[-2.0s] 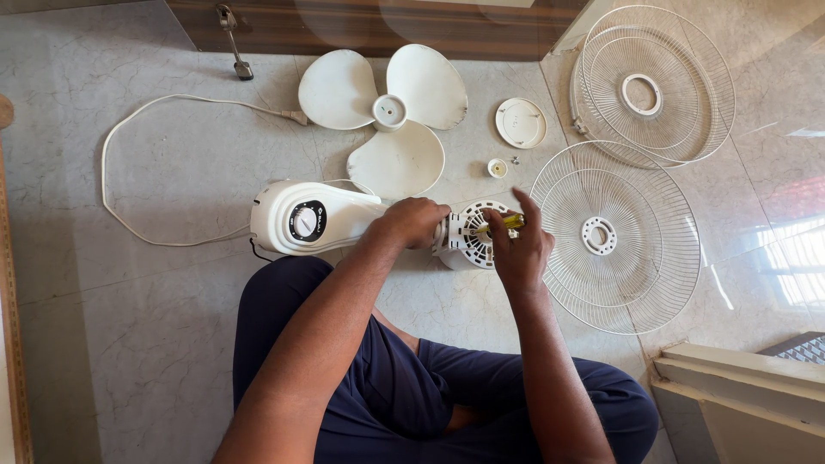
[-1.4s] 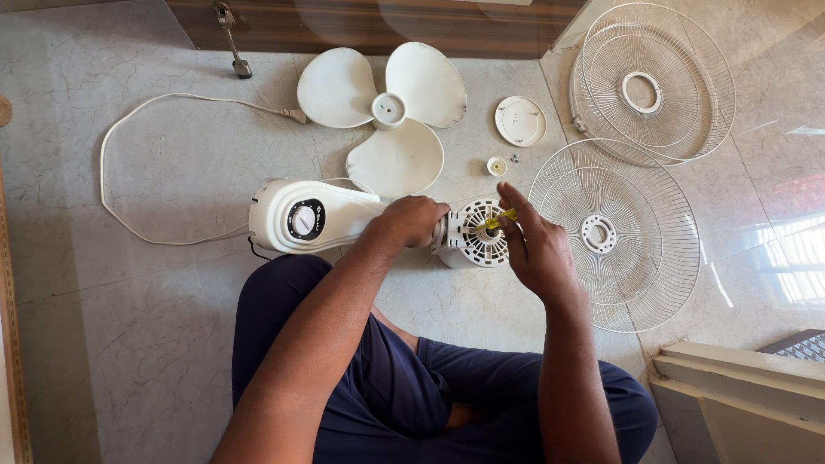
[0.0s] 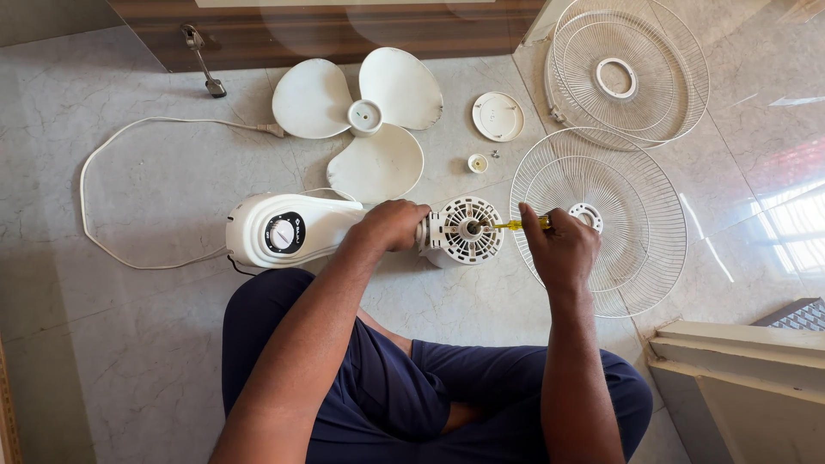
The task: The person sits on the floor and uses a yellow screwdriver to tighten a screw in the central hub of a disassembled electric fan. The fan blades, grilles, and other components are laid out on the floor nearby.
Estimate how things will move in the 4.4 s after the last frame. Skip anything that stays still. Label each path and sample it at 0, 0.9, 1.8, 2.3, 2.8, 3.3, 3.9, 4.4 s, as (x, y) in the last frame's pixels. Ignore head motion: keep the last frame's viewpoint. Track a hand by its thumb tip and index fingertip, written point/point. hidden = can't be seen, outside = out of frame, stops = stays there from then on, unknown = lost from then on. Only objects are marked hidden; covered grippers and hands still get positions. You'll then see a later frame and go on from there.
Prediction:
right hand: (523, 208)/(545, 239) (520, 218)/(535, 221) (515, 226)/(531, 224) (515, 226)/(530, 224) (515, 226)/(531, 224) (515, 225)/(530, 223) (511, 225)/(529, 227) (514, 205)/(535, 245)

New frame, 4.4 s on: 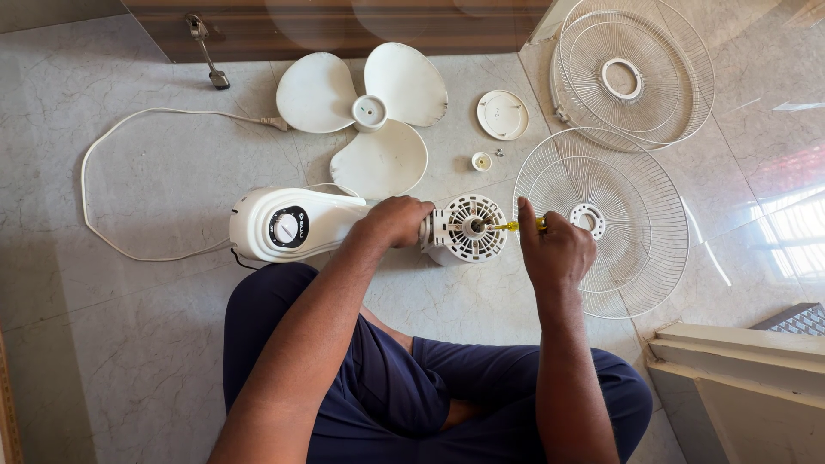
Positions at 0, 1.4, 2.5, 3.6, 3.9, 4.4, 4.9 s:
yellow screwdriver: (514, 226) (507, 238) (506, 237) (504, 240) (499, 239) (501, 239) (506, 241)
right hand: (519, 205)/(540, 245) (505, 243)/(524, 235) (504, 242)/(523, 235) (492, 230)/(497, 228) (506, 237)/(501, 231) (504, 217)/(529, 257) (494, 241)/(500, 238)

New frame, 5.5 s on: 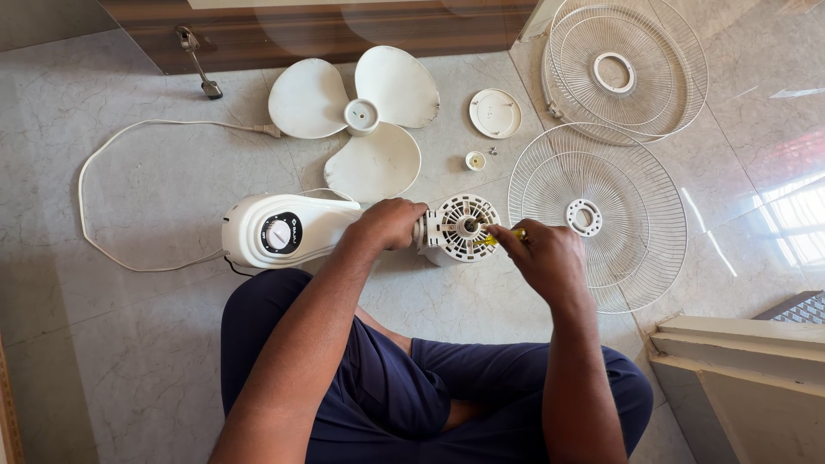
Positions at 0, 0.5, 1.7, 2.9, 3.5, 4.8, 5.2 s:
yellow screwdriver: (498, 238) (516, 207) (501, 216) (482, 205) (523, 214) (507, 220) (507, 220)
right hand: (493, 232)/(515, 246) (521, 211)/(532, 204) (500, 220)/(514, 214) (472, 185)/(515, 219) (532, 209)/(552, 219) (509, 221)/(515, 209) unknown

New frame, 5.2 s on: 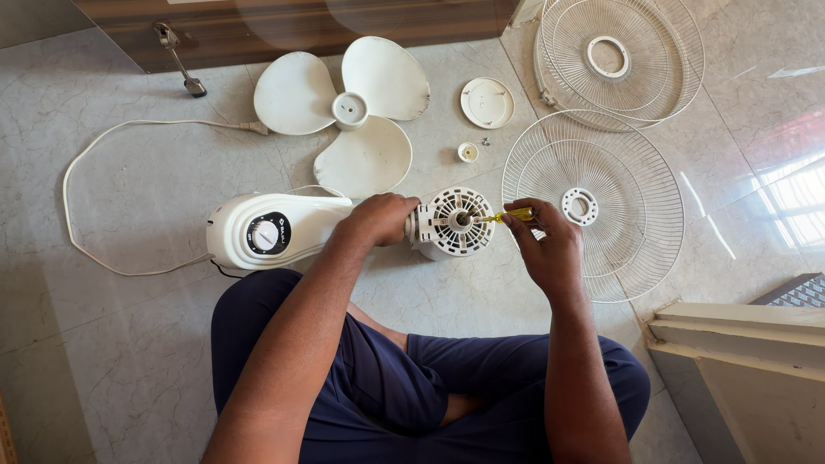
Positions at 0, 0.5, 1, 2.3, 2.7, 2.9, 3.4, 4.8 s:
yellow screwdriver: (505, 215) (505, 215) (506, 223) (492, 233) (492, 231) (492, 229) (491, 234) (507, 215)

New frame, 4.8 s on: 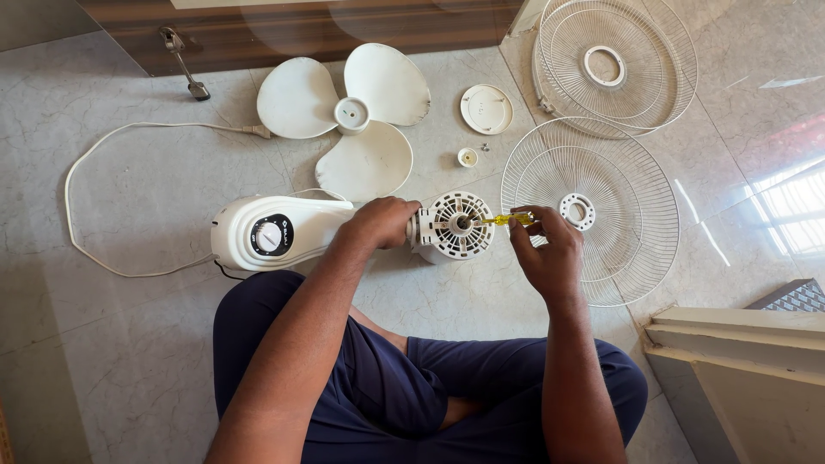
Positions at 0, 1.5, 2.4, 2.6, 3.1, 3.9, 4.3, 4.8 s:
right hand: (513, 221)/(521, 210) (514, 236)/(508, 214) (514, 237)/(509, 217) (514, 239)/(507, 219) (509, 236)/(510, 220) (516, 209)/(529, 220) (502, 218)/(509, 216) (493, 211)/(524, 246)

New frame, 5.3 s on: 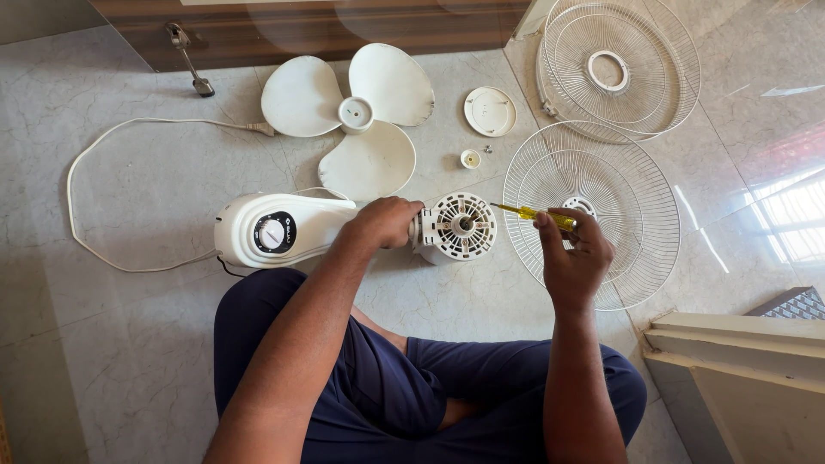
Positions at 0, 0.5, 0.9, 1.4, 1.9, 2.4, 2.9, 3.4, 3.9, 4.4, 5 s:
yellow screwdriver: (532, 214) (478, 231) (477, 227) (476, 229) (463, 224) (459, 225) (460, 223) (456, 225) (463, 222) (497, 210) (514, 217)
white fan body with motor: (334, 226) (333, 226) (333, 226) (334, 227) (335, 227) (338, 228) (340, 226) (339, 226) (336, 225) (336, 227) (347, 199)
left hand: (394, 234)/(419, 207) (392, 233)/(418, 209) (394, 233)/(418, 211) (396, 234)/(418, 211) (397, 232)/(419, 209) (397, 232)/(417, 213) (399, 233)/(418, 215) (399, 235)/(412, 221) (399, 234)/(412, 222) (401, 233)/(412, 222) (399, 230)/(420, 220)
right hand: (541, 215)/(549, 212) (475, 236)/(489, 224) (474, 231)/(488, 224) (474, 228)/(491, 229) (460, 222)/(467, 205) (456, 213)/(487, 234) (471, 206)/(481, 208) (452, 208)/(476, 225) (454, 219)/(478, 220) (491, 207)/(502, 203) (512, 218)/(521, 206)

